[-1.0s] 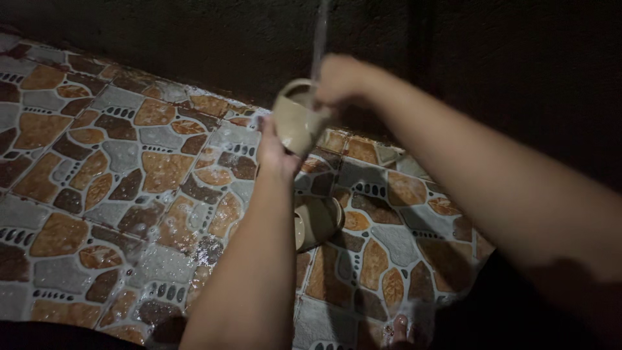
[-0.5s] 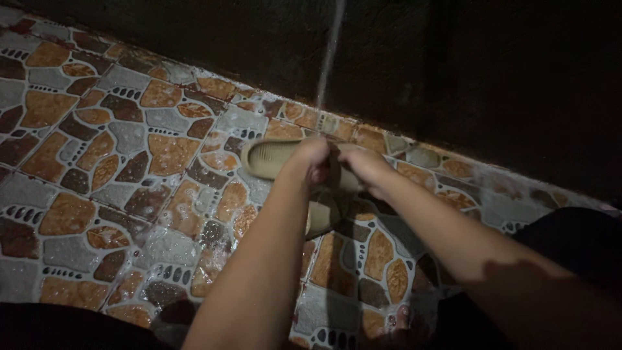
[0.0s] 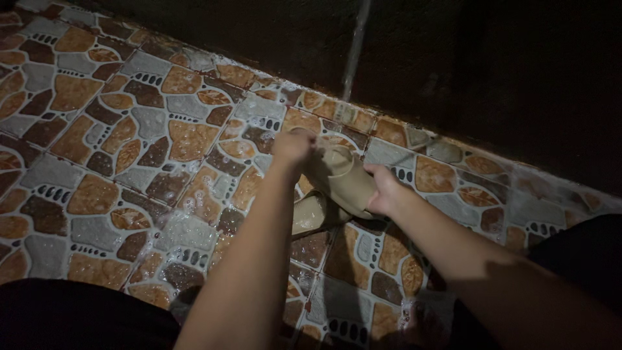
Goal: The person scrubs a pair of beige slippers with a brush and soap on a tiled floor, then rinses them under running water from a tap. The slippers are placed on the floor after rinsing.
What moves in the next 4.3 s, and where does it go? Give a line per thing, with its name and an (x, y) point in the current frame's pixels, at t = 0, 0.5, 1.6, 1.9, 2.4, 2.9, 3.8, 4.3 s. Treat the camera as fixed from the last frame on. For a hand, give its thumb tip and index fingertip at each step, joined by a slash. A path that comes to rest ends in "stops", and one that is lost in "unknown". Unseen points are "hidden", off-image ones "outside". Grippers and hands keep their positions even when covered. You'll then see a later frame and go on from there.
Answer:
beige slipper: (338, 175) (338, 179) (253, 190) (241, 204) (217, 199) (192, 213) (201, 233) (231, 250)
beige slipper: (314, 215) (314, 215) (296, 207) (294, 197) (283, 164) (310, 225) (308, 206) (326, 233)
metal cross-shaped tap handle: hidden hidden hidden hidden hidden (331, 55) (399, 71) (399, 51)
left hand: (309, 139)/(309, 142) (312, 160)/(309, 167) (262, 172)/(259, 179) (246, 182)/(244, 186) (229, 180)/(218, 182) (219, 198)/(205, 202) (253, 198)/(224, 210) (276, 230)/(250, 233)
right hand: (366, 168)/(351, 174) (362, 168)/(350, 173) (312, 178)/(321, 179) (307, 183)/(314, 176) (306, 145)/(304, 134) (339, 174)/(327, 172) (371, 98)/(394, 57) (378, 96)/(382, 61)

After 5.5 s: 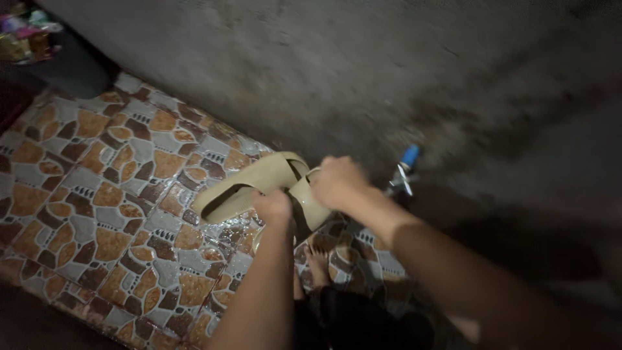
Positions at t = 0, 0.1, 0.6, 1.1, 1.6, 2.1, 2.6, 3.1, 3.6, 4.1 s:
beige slipper: (251, 185) (251, 187) (270, 211) (283, 196) (295, 186) (297, 183) (376, 246) stops
beige slipper: (305, 206) (300, 212) (335, 232) (345, 223) (340, 214) (331, 203) (400, 291) stops
left hand: (278, 187)/(265, 181) (278, 190)/(266, 184) (296, 203)/(281, 198) (300, 191)/(296, 194) (313, 186)/(315, 189) (293, 201)/(291, 202) (310, 201)/(303, 179) (572, 153)/outside unknown
right hand: (317, 183)/(333, 167) (304, 206)/(313, 193) (331, 224)/(331, 198) (344, 217)/(345, 193) (336, 216)/(356, 186) (327, 222)/(338, 211) (336, 191)/(357, 167) (605, 143)/outside unknown

